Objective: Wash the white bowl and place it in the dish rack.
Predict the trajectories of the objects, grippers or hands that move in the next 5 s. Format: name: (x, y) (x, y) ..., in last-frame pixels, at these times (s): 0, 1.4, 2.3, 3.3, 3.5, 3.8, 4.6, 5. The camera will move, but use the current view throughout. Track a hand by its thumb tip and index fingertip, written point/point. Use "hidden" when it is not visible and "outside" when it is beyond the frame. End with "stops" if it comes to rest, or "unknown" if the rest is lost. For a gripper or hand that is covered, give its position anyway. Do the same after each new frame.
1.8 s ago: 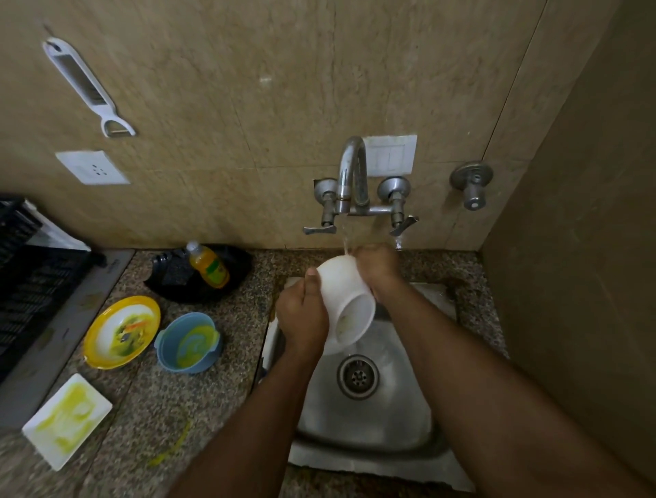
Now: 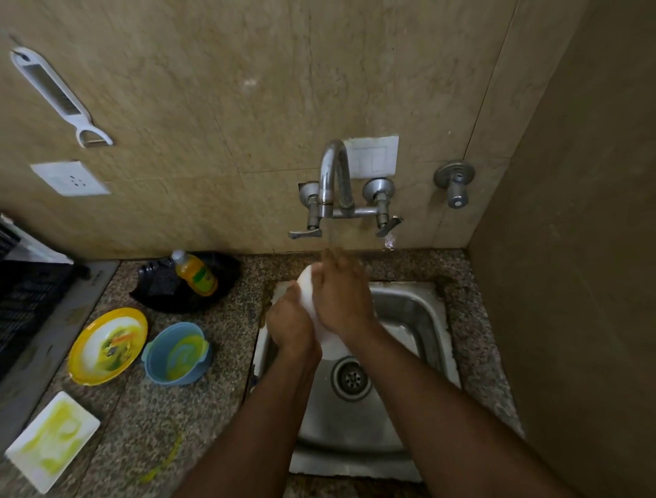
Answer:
white bowl: (316, 306) (322, 310) (337, 314) (330, 301) (334, 306) (350, 321) (335, 302) (330, 303)
left hand: (296, 282)/(310, 291) (285, 278)/(306, 298) (315, 261)/(329, 275) (285, 276)/(302, 287) (288, 276)/(295, 286) (340, 268)/(343, 271) (301, 267)/(315, 275) (291, 270)/(306, 278)
right hand: (317, 269)/(321, 257) (333, 261)/(333, 257) (326, 240)/(330, 259) (351, 248)/(340, 269) (357, 267)/(349, 281) (360, 260)/(351, 280) (308, 274)/(308, 258) (301, 279)/(300, 259)

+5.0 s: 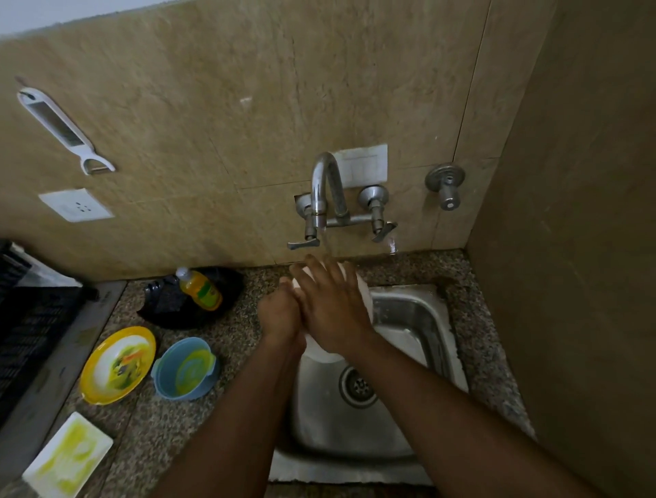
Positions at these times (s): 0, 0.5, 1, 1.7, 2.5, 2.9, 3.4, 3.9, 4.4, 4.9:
white bowl: (330, 310) (328, 313) (337, 301) (349, 295) (317, 307) (326, 302) (333, 292) (361, 301) (345, 287) (338, 291)
left hand: (290, 280)/(305, 287) (280, 288)/(288, 300) (295, 285)/(330, 305) (307, 271)/(322, 281) (293, 288)/(301, 295) (299, 273)/(309, 287) (304, 280)/(313, 284) (336, 306)/(340, 311) (310, 307)/(290, 281) (307, 309)/(306, 283)
right hand: (301, 287)/(299, 268) (337, 255)/(341, 270) (341, 310)/(352, 298) (367, 275)/(369, 274) (322, 284)/(339, 262) (346, 270)/(362, 271) (345, 283)/(355, 286) (384, 264)/(358, 295) (381, 288)/(355, 264) (376, 259)/(371, 233)

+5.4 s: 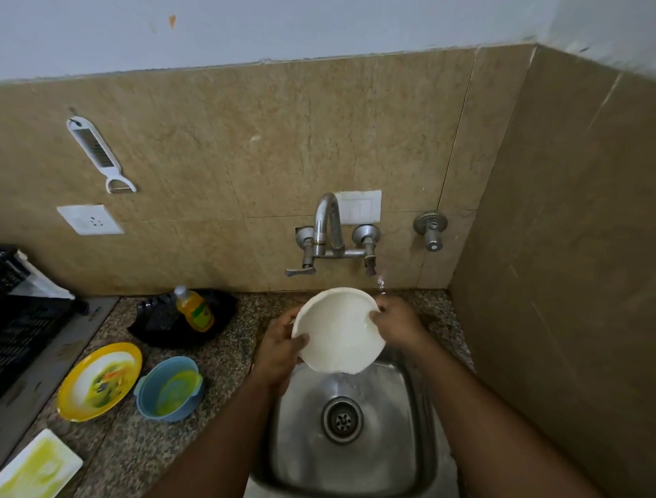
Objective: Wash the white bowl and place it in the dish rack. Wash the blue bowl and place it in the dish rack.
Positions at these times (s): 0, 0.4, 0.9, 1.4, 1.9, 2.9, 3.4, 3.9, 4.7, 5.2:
white bowl: (338, 330) (336, 314) (327, 285) (321, 273) (321, 287) (243, 318) (75, 326) (0, 333) (25, 347) (2, 336)
left hand: (311, 336)/(309, 311) (301, 319)/(306, 294) (285, 295)/(288, 265) (278, 284)/(279, 252) (281, 300)/(283, 276) (216, 332)/(216, 319) outside outside outside outside
right hand: (374, 314)/(362, 308) (374, 298)/(363, 282) (372, 267)/(360, 239) (372, 254)/(357, 225) (368, 268)/(355, 239) (278, 320)/(276, 317) (105, 315)/(115, 311) (9, 325)/(35, 311) (26, 313)/(45, 316) (5, 340)/(11, 333)

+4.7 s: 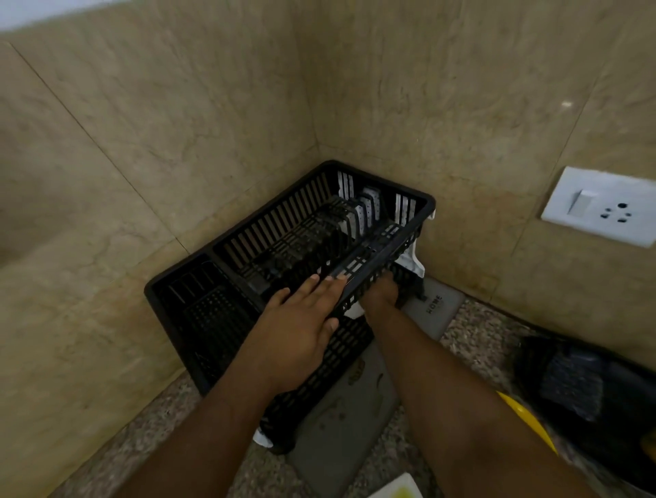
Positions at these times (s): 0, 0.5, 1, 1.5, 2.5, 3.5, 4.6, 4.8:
left hand: (336, 315)/(343, 273) (376, 362)/(376, 319) outside outside unknown
right hand: (371, 272)/(375, 276) (408, 340)/(405, 324) outside outside unknown

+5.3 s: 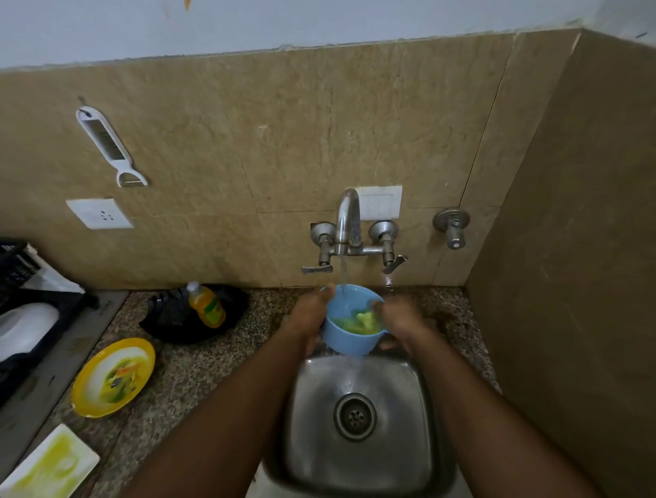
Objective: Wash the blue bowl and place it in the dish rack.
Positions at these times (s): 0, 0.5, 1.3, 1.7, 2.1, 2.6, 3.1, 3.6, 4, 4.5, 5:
blue bowl with handles: (354, 319) (341, 325) (331, 292) (350, 311) (379, 305) (350, 299) (317, 308) (316, 306) (323, 303) (323, 326) (342, 332)
left hand: (332, 288)/(345, 298) (326, 288)/(332, 296) (301, 269)/(311, 271) (327, 291)/(331, 305) (368, 330)/(372, 306) (362, 327)/(347, 301) (301, 315)/(289, 308) (298, 315)/(292, 302) (309, 315)/(306, 299) (300, 335)/(304, 324) (325, 308)/(326, 330)
right hand: (370, 302)/(369, 312) (342, 295)/(339, 300) (362, 307)/(349, 307) (366, 293)/(362, 298) (405, 295)/(406, 283) (371, 298)/(364, 289) (344, 315)/(336, 302) (348, 310)/(337, 320) (346, 285)/(350, 314) (343, 305)/(349, 324) (339, 298)/(366, 318)

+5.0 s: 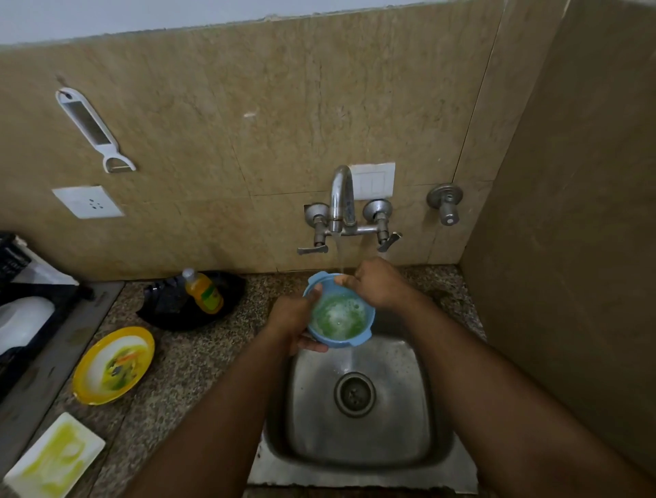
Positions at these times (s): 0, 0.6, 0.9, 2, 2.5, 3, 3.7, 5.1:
blue bowl with handles: (339, 310) (357, 300) (349, 289) (325, 314) (329, 320) (336, 311) (336, 317) (350, 301)
left hand: (322, 287)/(324, 308) (334, 279)/(342, 288) (333, 285)/(341, 288) (303, 307)/(308, 306) (295, 310)/(301, 306) (316, 312)/(321, 306) (319, 320)/(327, 305) (335, 302)/(334, 290)
right hand: (335, 276)/(362, 295) (371, 272)/(385, 283) (369, 265)/(383, 280) (326, 351)/(329, 320) (346, 332)/(341, 325) (325, 353)/(321, 340) (344, 359)/(327, 344) (352, 346)/(333, 319)

